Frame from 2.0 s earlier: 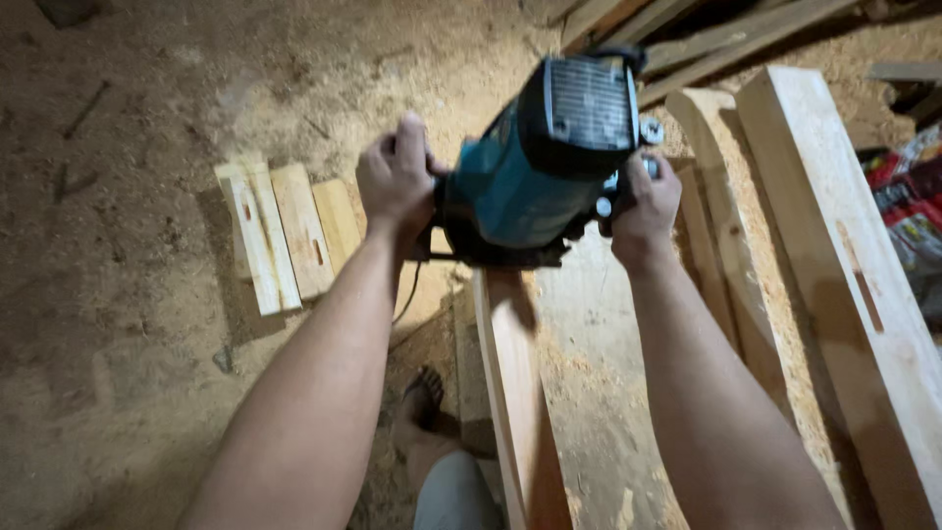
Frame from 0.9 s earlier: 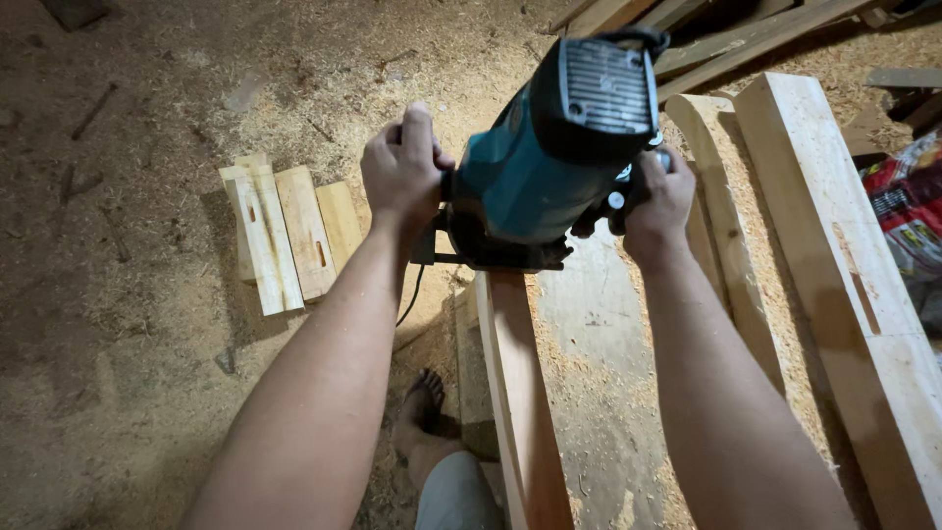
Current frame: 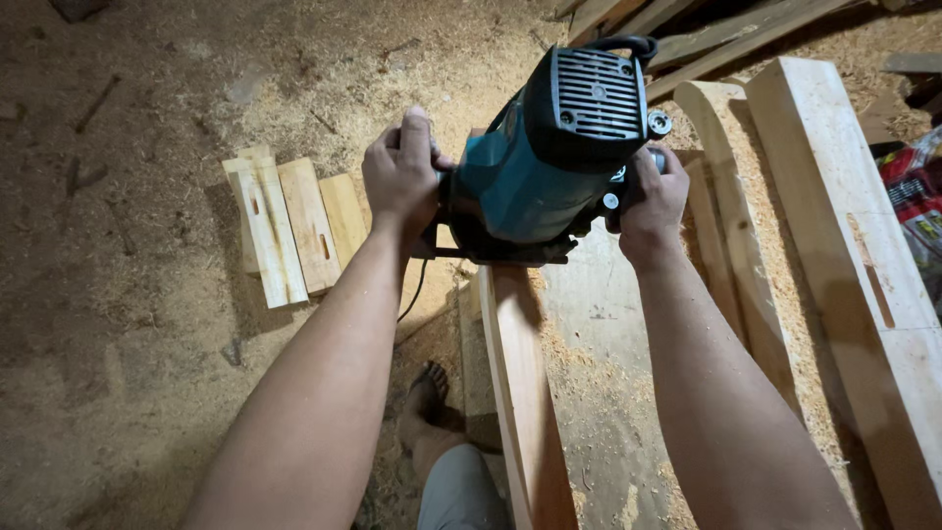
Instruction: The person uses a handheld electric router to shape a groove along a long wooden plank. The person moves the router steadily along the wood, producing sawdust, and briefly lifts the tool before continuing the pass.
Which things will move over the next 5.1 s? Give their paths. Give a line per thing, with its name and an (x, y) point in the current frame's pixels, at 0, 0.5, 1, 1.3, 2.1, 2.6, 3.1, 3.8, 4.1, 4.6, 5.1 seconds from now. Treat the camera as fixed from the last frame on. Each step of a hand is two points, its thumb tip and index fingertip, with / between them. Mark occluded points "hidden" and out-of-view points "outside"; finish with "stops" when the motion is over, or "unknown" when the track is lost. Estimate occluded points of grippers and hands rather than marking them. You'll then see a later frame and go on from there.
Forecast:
teal and black electric router: (543, 166) (548, 157) (558, 146) (547, 168) (556, 151) (545, 168) (559, 147) (541, 175) (553, 157) (541, 176) (549, 165)
left hand: (417, 101)/(437, 149) (418, 98)/(438, 149) (416, 88)/(438, 142) (416, 109)/(435, 157) (419, 93)/(439, 145) (416, 114)/(435, 157) (417, 81)/(437, 137) (419, 115)/(438, 165) (413, 97)/(435, 152) (416, 119)/(436, 167) (417, 109)/(438, 159)
right hand: (638, 145)/(631, 151) (649, 138)/(642, 144) (666, 128)/(653, 129) (646, 148)/(637, 148) (660, 133)/(651, 148) (642, 148)/(634, 156) (669, 134)/(657, 140) (641, 152)/(633, 159) (661, 140)/(653, 142) (638, 155)/(634, 161) (651, 151)/(644, 152)

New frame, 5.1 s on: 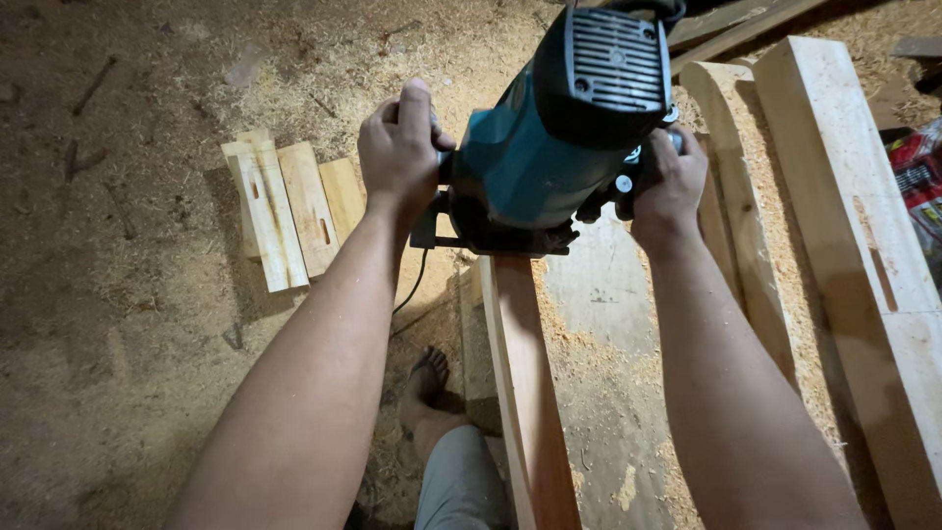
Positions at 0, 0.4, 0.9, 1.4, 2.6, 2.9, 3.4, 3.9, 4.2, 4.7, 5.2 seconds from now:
teal and black electric router: (552, 141) (558, 130) (546, 154) (552, 145) (559, 136) (551, 144) (557, 140) (552, 149) (545, 157) (573, 125) (555, 137)
left hand: (418, 81)/(439, 135) (416, 72)/(436, 128) (416, 91)/(436, 141) (417, 85)/(436, 139) (418, 73)/(438, 129) (417, 82)/(437, 136) (417, 78)/(437, 133) (416, 88)/(435, 141) (415, 98)/(436, 149) (424, 59)/(435, 111) (428, 70)/(440, 108)
right hand: (656, 128)/(648, 129) (666, 121)/(654, 122) (644, 135)/(638, 142) (654, 128)/(647, 126) (673, 123)/(658, 128) (659, 131)/(651, 131) (668, 129)/(657, 135) (656, 136)/(647, 136) (646, 139)/(642, 141) (686, 110)/(674, 108) (709, 122)/(670, 98)

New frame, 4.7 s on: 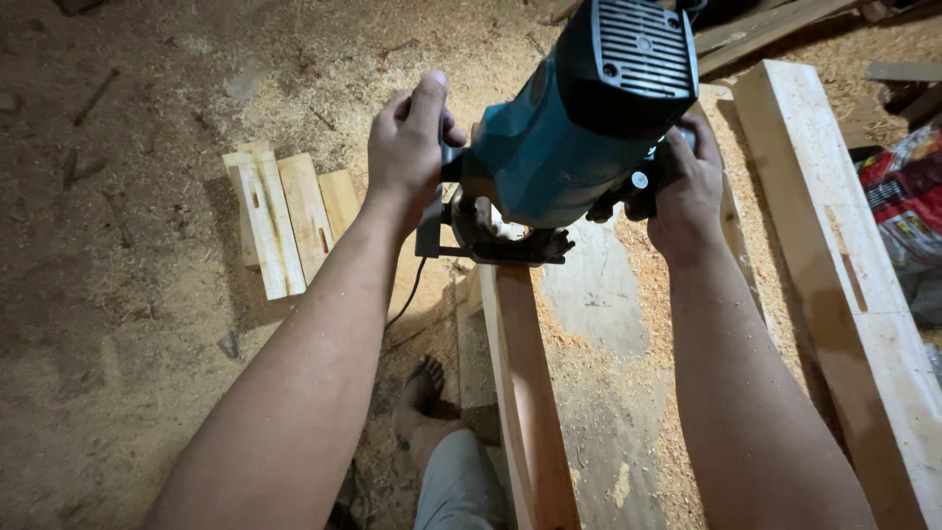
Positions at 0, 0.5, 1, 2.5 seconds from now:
teal and black electric router: (570, 135) (554, 146) (574, 162) (549, 164)
left hand: (437, 75)/(445, 122) (441, 85)/(449, 119) (465, 86)/(462, 112) (410, 129)/(395, 134)
right hand: (670, 123)/(659, 121) (691, 133)/(656, 113) (673, 158)/(678, 142) (645, 134)/(642, 144)

